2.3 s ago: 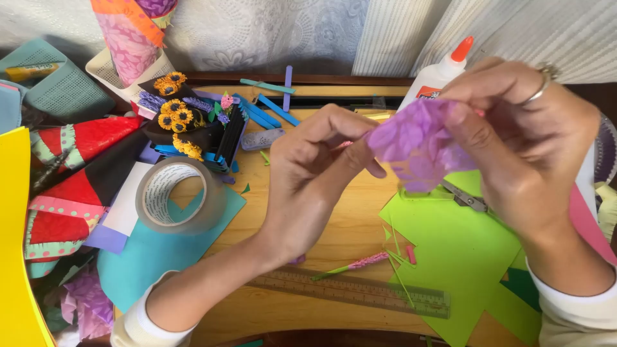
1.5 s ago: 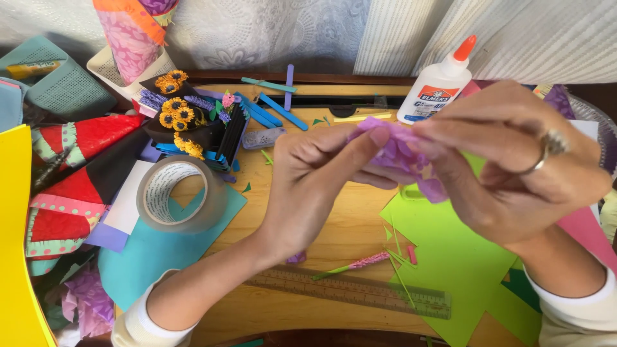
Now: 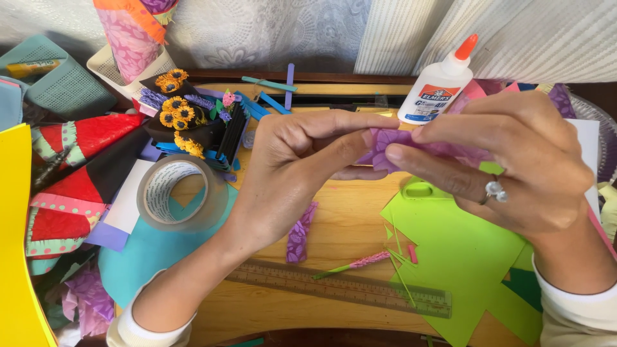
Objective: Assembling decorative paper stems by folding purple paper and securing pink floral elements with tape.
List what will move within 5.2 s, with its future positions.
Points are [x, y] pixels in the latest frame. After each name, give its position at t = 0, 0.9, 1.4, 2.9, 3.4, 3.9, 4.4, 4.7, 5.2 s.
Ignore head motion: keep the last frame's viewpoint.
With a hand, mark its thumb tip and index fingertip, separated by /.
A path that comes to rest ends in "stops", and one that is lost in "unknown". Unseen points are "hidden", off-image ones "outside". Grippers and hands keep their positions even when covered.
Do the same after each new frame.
large purple patterned paper: [405, 147] [392, 145] [415, 148] [422, 115] [403, 95] [419, 82] [426, 99] [427, 100] [384, 79]
left hand: [373, 135]/[400, 121] [378, 156]/[399, 126] [400, 160]/[411, 125] [396, 156]/[409, 152] [379, 126]/[384, 113] [384, 130]/[391, 124] [379, 129]/[379, 129] [375, 133]/[383, 111] [368, 116]/[360, 66]
right hand: [391, 142]/[418, 138] [379, 146]/[406, 146] [429, 154]/[441, 113] [607, 53]/[527, 46] [420, 97]/[420, 89] [414, 106]/[421, 106] [465, 67]/[469, 65] [459, 70]/[475, 69] [375, 126]/[411, 68]

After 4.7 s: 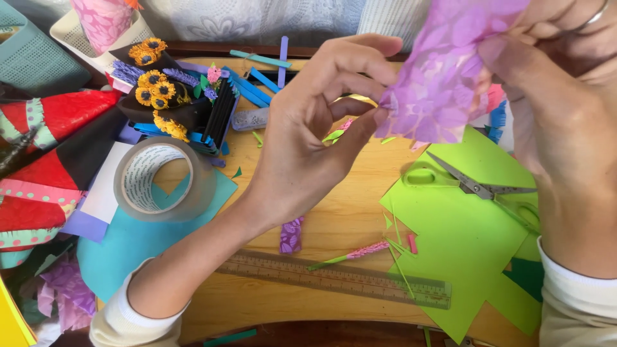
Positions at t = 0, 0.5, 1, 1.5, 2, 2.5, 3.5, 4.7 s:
large purple patterned paper: [443, 72] [395, 44] [402, 51] [386, 54] [409, 56] [389, 67] [366, 100] [359, 70]
left hand: [380, 111]/[394, 83] [373, 90]/[368, 25] [355, 97]/[361, 42] [403, 136]/[338, 17] [365, 79]/[370, 42] [335, 64]/[354, 52] [367, 80]/[361, 75] [382, 97]/[386, 84]
right hand: [480, 38]/[501, 36] [381, 104]/[428, 31] [418, 99]/[434, 93] [432, 80]/[460, 75] [461, 70]/[495, 54] [471, 56]/[436, 93] [440, 87]/[386, 75] [371, 141]/[372, 120]

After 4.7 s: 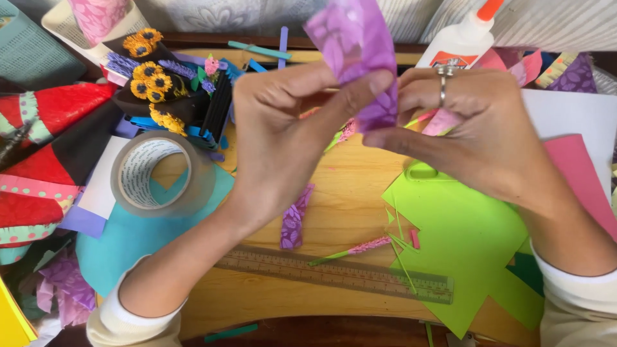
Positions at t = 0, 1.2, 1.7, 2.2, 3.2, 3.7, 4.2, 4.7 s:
large purple patterned paper: [362, 60] [452, 133] [365, 210] [406, 309] [380, 182] [373, 187] [365, 198] [348, 175]
folded purple patterned paper strip: [294, 220] [294, 220] [307, 215] [366, 305] [341, 181] [336, 168] [316, 166] [316, 166]
left hand: [386, 88]/[390, 75] [307, 181]/[284, 199] [306, 230]/[298, 230] outside/[373, 327] [361, 207]/[358, 189] [357, 181]/[360, 177] [339, 211]/[359, 200] [328, 193]/[344, 180]
right hand: [373, 135]/[375, 113] [444, 117]/[439, 111] [364, 203]/[360, 201] [405, 300]/[401, 297] [384, 168]/[376, 156] [375, 174]/[381, 158] [370, 189]/[367, 159] [378, 202]/[364, 188]

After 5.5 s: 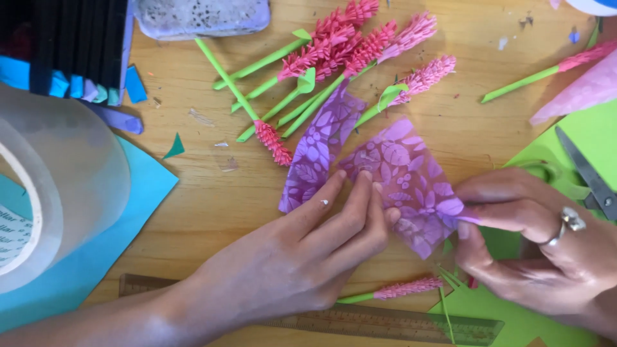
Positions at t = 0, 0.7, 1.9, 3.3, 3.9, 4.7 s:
large purple patterned paper: [407, 183] [388, 177] [390, 181] [378, 264] [399, 289] [432, 270]
left hand: [354, 244]/[388, 200] [354, 234]/[396, 196] [357, 243]/[399, 200] [394, 326]/[399, 294] [418, 336]/[417, 326] [304, 244]/[310, 267]
right hand: [455, 232]/[462, 211] [447, 230]/[424, 215] [445, 284]/[416, 227] [418, 292]/[431, 250] [418, 297]/[419, 277] [447, 293]/[442, 280]

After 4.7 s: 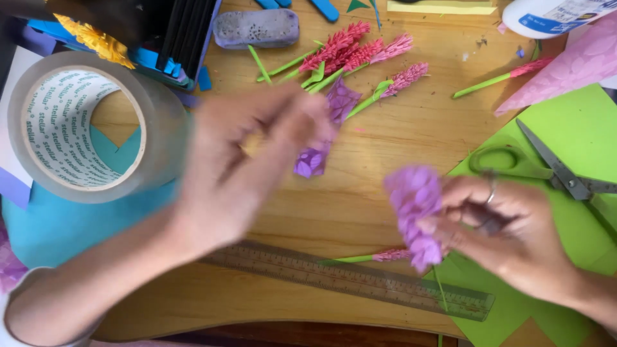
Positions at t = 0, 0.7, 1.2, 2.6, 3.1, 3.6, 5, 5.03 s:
large purple patterned paper: [416, 212] [456, 148] [428, 177] [453, 180] [423, 185] [445, 185] [469, 160] [465, 161]
folded purple patterned paper strip: [326, 130] [383, 138] [383, 174] [395, 180] [394, 195] [400, 193] [395, 167] [399, 168]
left hand: [319, 120]/[322, 155] [374, 192]/[369, 177] [402, 220]/[406, 195] [401, 218]/[411, 203] [396, 215]/[407, 200] [394, 219]/[408, 209] [390, 202]/[393, 188] [392, 205]/[394, 190]
right hand: [429, 229]/[424, 219] [444, 189]/[441, 165] [421, 214]/[413, 191] [415, 224]/[411, 210] [408, 225]/[397, 210] [412, 217]/[411, 211] [433, 192]/[439, 181] [431, 193]/[436, 181]

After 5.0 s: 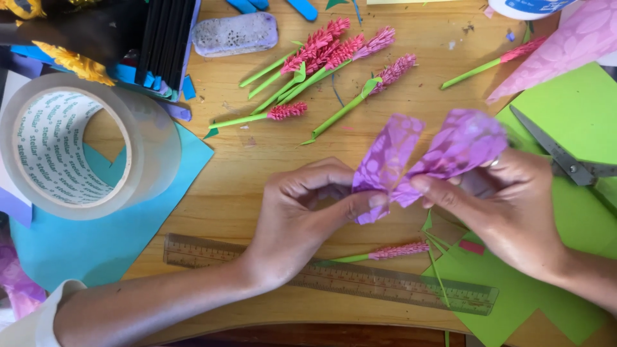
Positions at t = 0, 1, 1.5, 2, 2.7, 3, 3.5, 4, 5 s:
large purple patterned paper: [455, 154] [445, 184] [437, 184] [428, 170] [437, 157] [429, 167] [438, 184] outside outside
folded purple patterned paper strip: [386, 166] [391, 192] [388, 186] [387, 182] [398, 177] [392, 179] [407, 192] outside outside
left hand: [378, 205]/[380, 190] [382, 215]/[377, 220] [381, 212]/[383, 211] [381, 210]/[377, 205] [385, 212]/[389, 201] [385, 215]/[387, 207] [399, 230]/[401, 218] outside/[406, 341] outside
right hand: [423, 189]/[427, 176] [405, 216]/[403, 215] [403, 221]/[397, 222] [404, 222]/[395, 206] [406, 219]/[400, 201] [402, 220]/[396, 204] [411, 237]/[408, 188] outside [579, 340]/[599, 332]

